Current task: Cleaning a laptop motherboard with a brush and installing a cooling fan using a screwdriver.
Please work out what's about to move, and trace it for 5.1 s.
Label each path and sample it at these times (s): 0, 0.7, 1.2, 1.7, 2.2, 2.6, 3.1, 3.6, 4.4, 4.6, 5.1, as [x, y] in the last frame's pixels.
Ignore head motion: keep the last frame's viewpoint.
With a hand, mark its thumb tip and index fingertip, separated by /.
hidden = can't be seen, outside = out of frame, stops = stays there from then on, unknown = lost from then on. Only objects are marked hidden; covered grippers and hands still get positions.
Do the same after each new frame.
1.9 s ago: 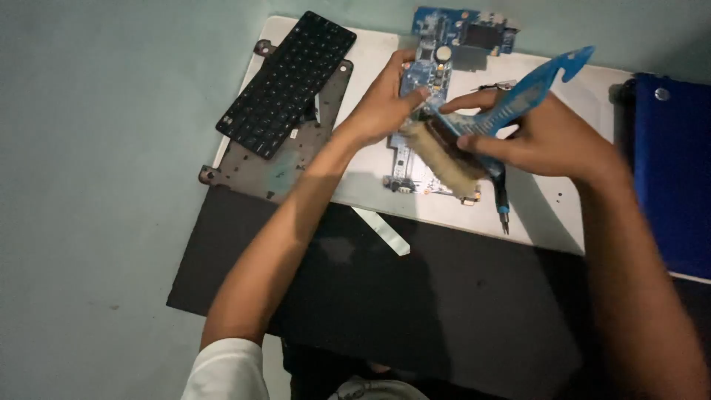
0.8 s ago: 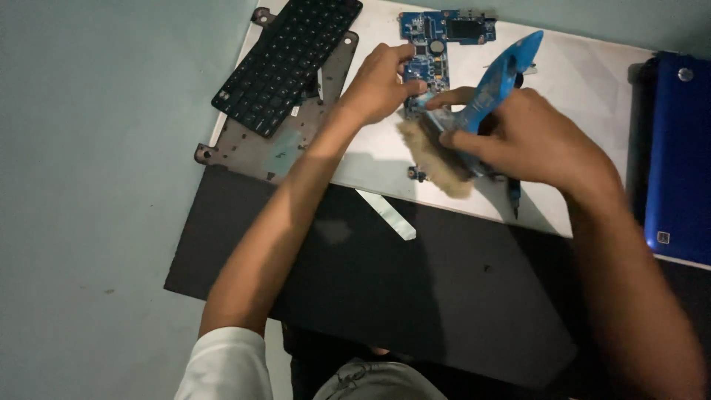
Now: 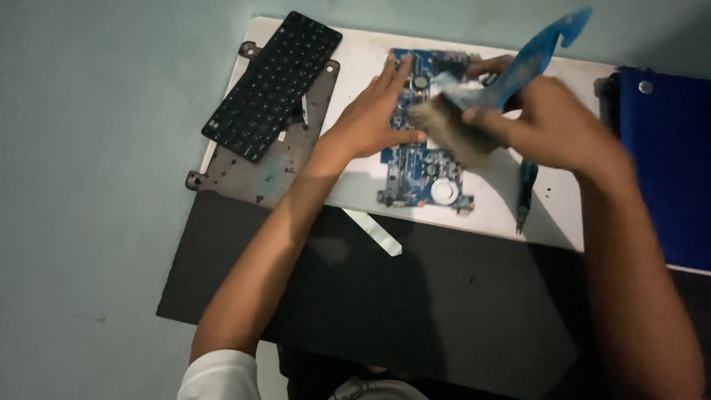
blue-handled paint brush: [494, 98] [447, 39] [502, 41] [495, 26] [517, 35] [469, 34] [457, 33] [473, 43] [443, 51] [442, 46] [434, 52]
left hand: [426, 141]/[408, 55] [421, 151]/[413, 74] [422, 149]/[414, 80] [430, 105]/[415, 75] [437, 78]/[426, 61] [427, 71]/[425, 38] [411, 65]/[418, 40] [416, 53]/[416, 50] [412, 60]/[421, 24] [411, 65]/[413, 21] [409, 69]/[414, 20]
right hand: [467, 115]/[465, 95] [447, 49]/[466, 35] [486, 57]/[524, 53] [483, 40]/[500, 45] [507, 40]/[517, 28] [449, 36]/[455, 22] [437, 36]/[439, 20] [481, 65]/[471, 23] [455, 72]/[441, 38] [443, 61]/[432, 28] [449, 71]/[428, 32]

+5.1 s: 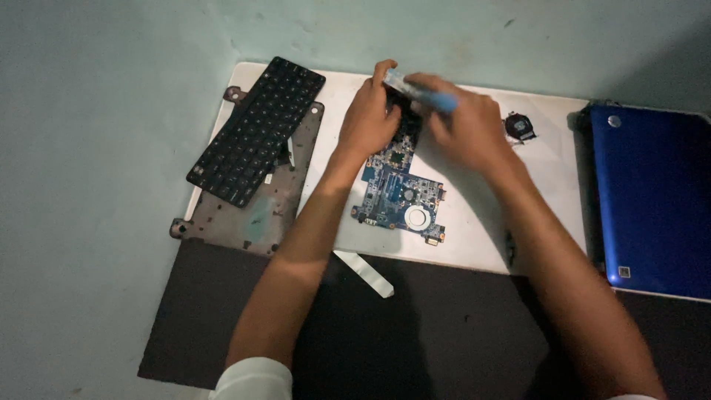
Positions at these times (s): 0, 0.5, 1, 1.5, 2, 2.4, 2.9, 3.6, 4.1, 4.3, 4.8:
blue-handled paint brush: [417, 94] [411, 98] [447, 86] [440, 111] [386, 151] [392, 198] [421, 200] [437, 120] [425, 111] [436, 96] [428, 93]
left hand: [394, 107]/[396, 63] [399, 112]/[397, 66] [404, 103]/[402, 67] [389, 103]/[402, 61] [395, 103]/[411, 88] [409, 109]/[413, 89] [421, 119]/[414, 91] [392, 121]/[412, 87] [378, 71]/[406, 69] [384, 70]/[406, 66] [425, 128]/[403, 54]
right hand: [432, 112]/[411, 76] [424, 118]/[408, 83] [455, 100]/[456, 73] [431, 131]/[417, 109] [407, 168]/[394, 154] [408, 218]/[388, 204] [420, 224]/[405, 221] [438, 139]/[419, 114] [429, 120]/[409, 99] [457, 109]/[440, 80] [448, 106]/[423, 74]

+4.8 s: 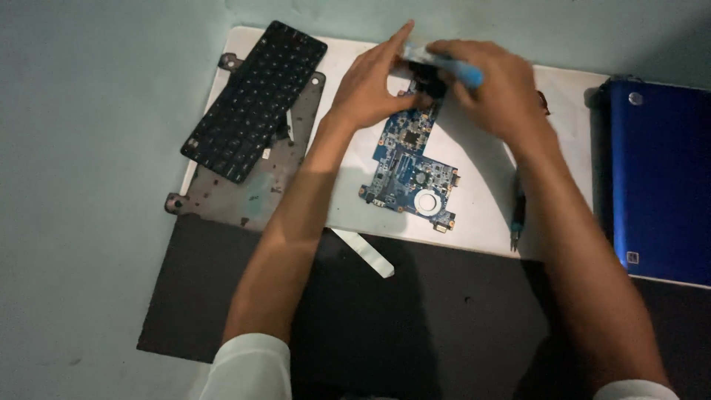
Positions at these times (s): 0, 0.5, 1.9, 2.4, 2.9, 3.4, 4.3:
blue-handled paint brush: [438, 64] [428, 66] [418, 76] [418, 132] [389, 180] [426, 171] [451, 219]
left hand: [433, 103]/[412, 20] [434, 103]/[407, 18] [429, 96]/[413, 29] [413, 54]/[419, 45] [432, 119]/[415, 45] stops
right hand: [459, 79]/[433, 43] [445, 84]/[422, 52] [444, 99]/[422, 73] [446, 145]/[415, 131] [401, 202]/[379, 185] [438, 187]/[406, 174] [476, 236]/[439, 227]

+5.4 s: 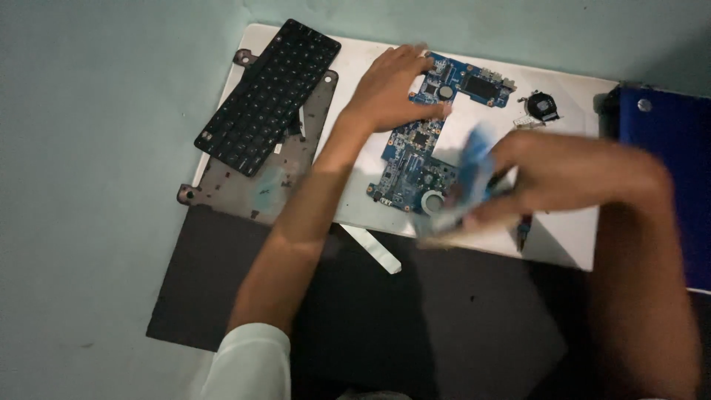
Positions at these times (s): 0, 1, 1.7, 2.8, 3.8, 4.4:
blue-handled paint brush: [461, 198] [502, 57] [464, 106] [399, 176] [369, 219] [409, 20]
blue laptop motherboard: [420, 138] [453, 125] [451, 129] [455, 121] [455, 126] [461, 143]
left hand: [454, 113]/[436, 62] [446, 75]/[443, 79] [425, 40]/[443, 77] [433, 39]/[464, 64] [433, 55]/[433, 73] [450, 110]/[441, 99]
right hand: [473, 223]/[453, 215] [485, 68]/[486, 36] [474, 134]/[451, 83] [437, 178]/[380, 148] [395, 254]/[356, 212] [396, 34]/[402, 16]

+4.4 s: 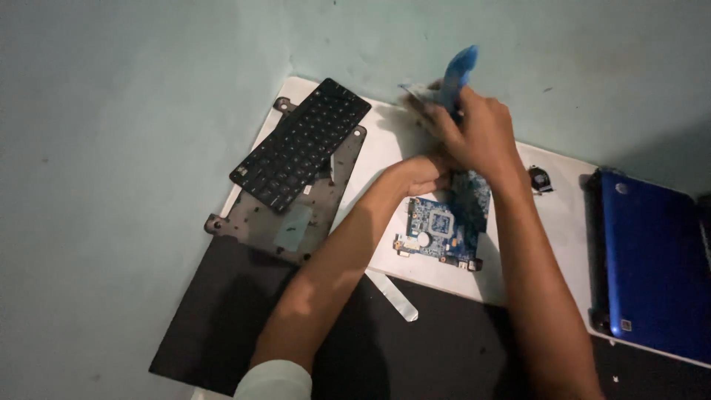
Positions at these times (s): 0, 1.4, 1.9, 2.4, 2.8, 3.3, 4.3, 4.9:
blue-handled paint brush: [442, 98] [431, 122] [451, 117] [500, 106] [507, 119] [508, 122] [607, 124] [572, 125]
small black cooling fan: [539, 179] [539, 179] [539, 179] hidden hidden hidden hidden [514, 188]
left hand: [456, 170]/[450, 160] [465, 167]/[456, 163] [469, 159]/[478, 152] [466, 172]/[441, 166] [448, 144]/[445, 124] [451, 144]/[448, 125] [539, 175]/[556, 154] [515, 200]/[500, 170]
right hand: [432, 107]/[435, 93] [438, 144]/[436, 118] [458, 133]/[442, 112] [494, 121]/[496, 108] [501, 133]/[517, 125] [501, 121]/[517, 124] [596, 123]/[623, 103] [563, 130]/[596, 118]

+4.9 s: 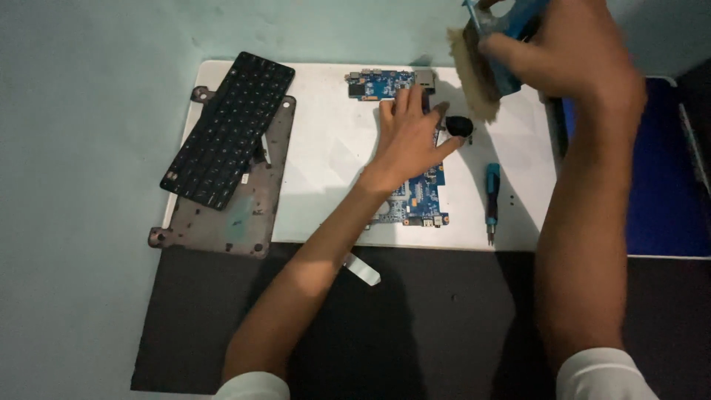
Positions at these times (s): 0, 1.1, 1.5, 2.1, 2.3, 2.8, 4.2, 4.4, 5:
blue-handled paint brush: [497, 40] [427, 84] [430, 76] [447, 56] [435, 92] [442, 78] [403, 82] [412, 67] [406, 81]
small black cooling fan: [458, 127] [383, 73] [385, 78] [388, 75] [390, 73] [388, 71] hidden [375, 100] [369, 110]
left hand: [463, 139]/[445, 110] [388, 82]/[383, 66] [397, 87]/[388, 65] [377, 78]/[384, 64] [372, 76]/[383, 65] [371, 77]/[380, 64] [332, 59]/[394, 63] [338, 58]/[404, 74] [326, 62]/[399, 71]
right hand: [486, 48]/[522, 25] [418, 100]/[447, 102] [420, 88]/[408, 61] [438, 71]/[416, 37] [419, 109]/[457, 114] [431, 85]/[415, 60] [387, 97]/[373, 67] [401, 79]/[383, 44] [392, 96]/[377, 69]

